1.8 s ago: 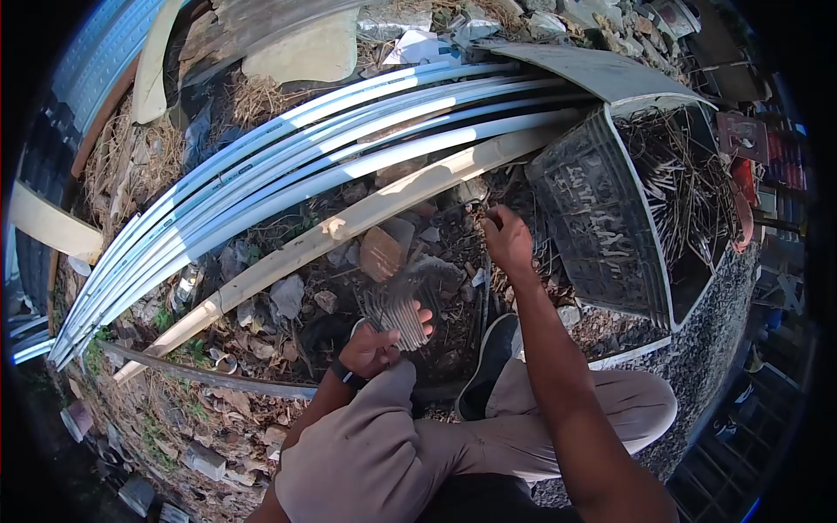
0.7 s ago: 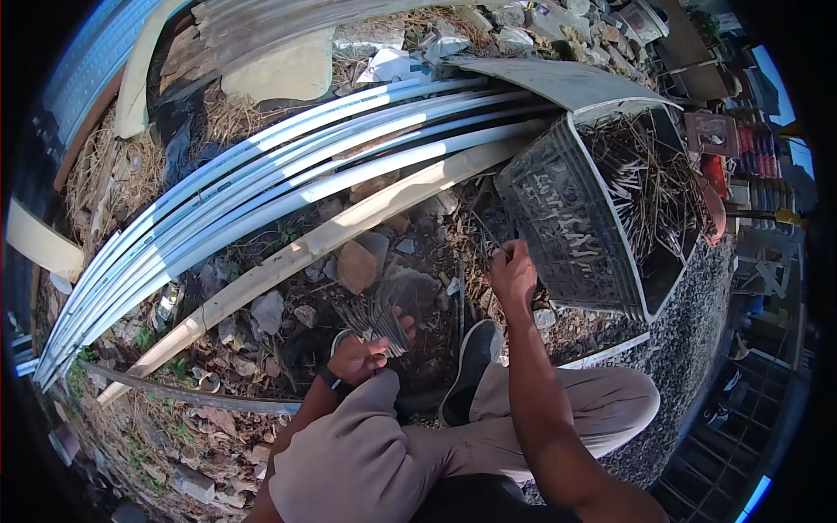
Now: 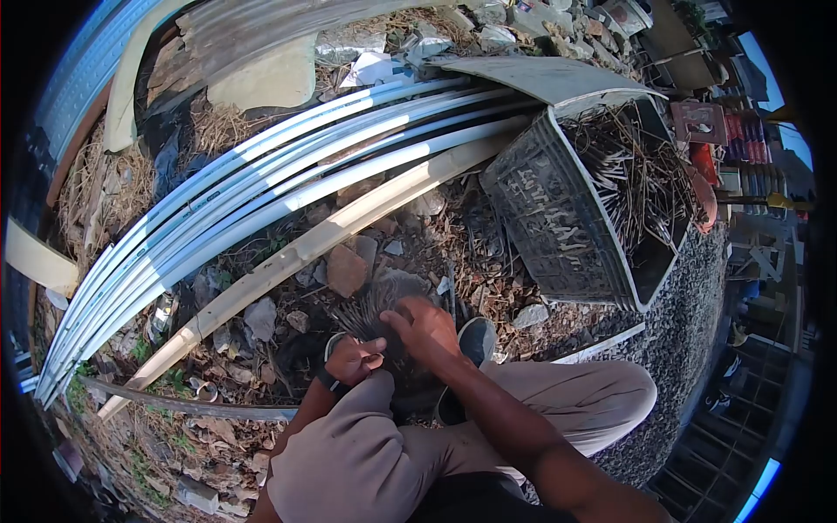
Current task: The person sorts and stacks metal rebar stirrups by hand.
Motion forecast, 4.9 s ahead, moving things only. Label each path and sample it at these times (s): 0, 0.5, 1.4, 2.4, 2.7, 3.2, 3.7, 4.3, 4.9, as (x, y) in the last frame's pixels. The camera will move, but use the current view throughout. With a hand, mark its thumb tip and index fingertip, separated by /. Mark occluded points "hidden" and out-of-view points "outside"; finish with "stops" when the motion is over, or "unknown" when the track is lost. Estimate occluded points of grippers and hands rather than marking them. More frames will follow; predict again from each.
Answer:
rectangular rebar stirrup: hidden hidden hidden (472, 243) (450, 293) (414, 309) (406, 293) (403, 292) (387, 304)
left hand: (379, 343)/(371, 350) (381, 352)/(392, 319) (383, 349)/(371, 355) (375, 353)/(393, 315) (369, 349)/(384, 312) (362, 346)/(377, 319) (368, 348)/(385, 323) (371, 350)/(385, 326) (372, 347)/(372, 346)
right hand: (388, 315)/(402, 309) (494, 246)/(503, 236) (400, 333)/(396, 318) (486, 259)/(477, 266) (468, 272)/(460, 275) (460, 279)/(452, 286) (422, 254)/(427, 268) (427, 247)/(424, 256) (398, 333)/(396, 312)

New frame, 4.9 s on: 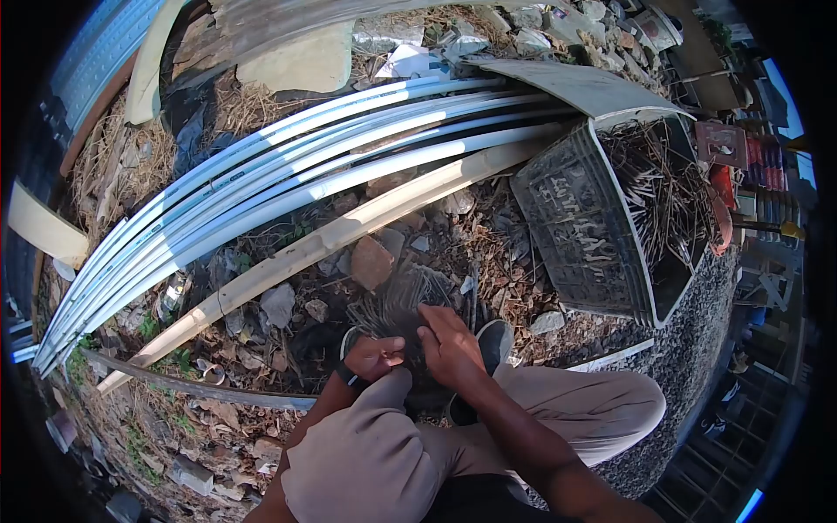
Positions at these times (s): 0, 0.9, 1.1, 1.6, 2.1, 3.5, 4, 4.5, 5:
bundle of metal rebar stirrups: (396, 311) (402, 315) (399, 312) (398, 316) (426, 318) (412, 313) (406, 317) stops
rectangular rebar stirrup: hidden hidden hidden hidden hidden (495, 284) (436, 285) (474, 260) (437, 304)
left hand: (394, 342)/(395, 341) (395, 343)/(412, 312) (398, 343)/(413, 310) (398, 343)/(412, 309) (380, 332)/(403, 329) (397, 347)/(417, 320) (388, 352)/(407, 327) (388, 349)/(407, 320) (379, 340)/(391, 333)
right hand: (426, 331)/(425, 310) (526, 279)/(548, 267) (523, 271)/(538, 266) (555, 254)/(544, 259) (425, 336)/(434, 327) (507, 276)/(511, 277) (448, 285)/(453, 285) (492, 258)/(497, 258) (424, 336)/(427, 312)

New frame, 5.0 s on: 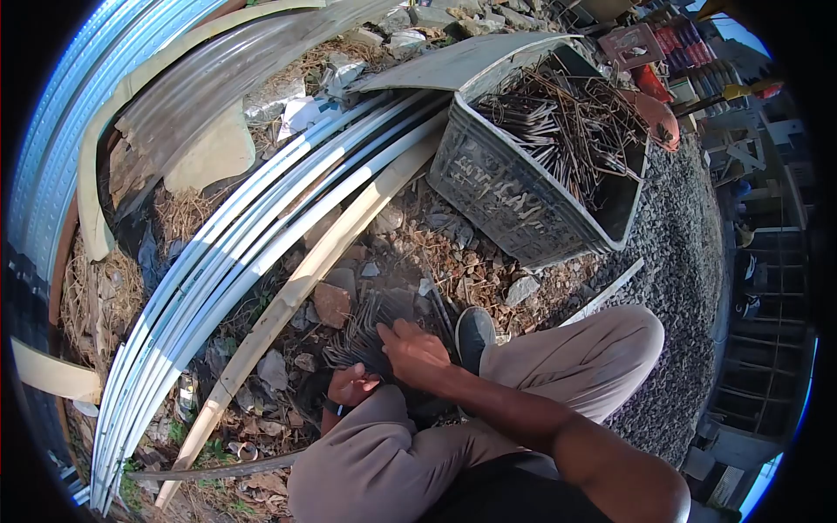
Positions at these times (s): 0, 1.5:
bundle of metal rebar stirrups: (368, 337) (381, 327)
left hand: (357, 367)/(366, 358) (368, 357)/(378, 345)

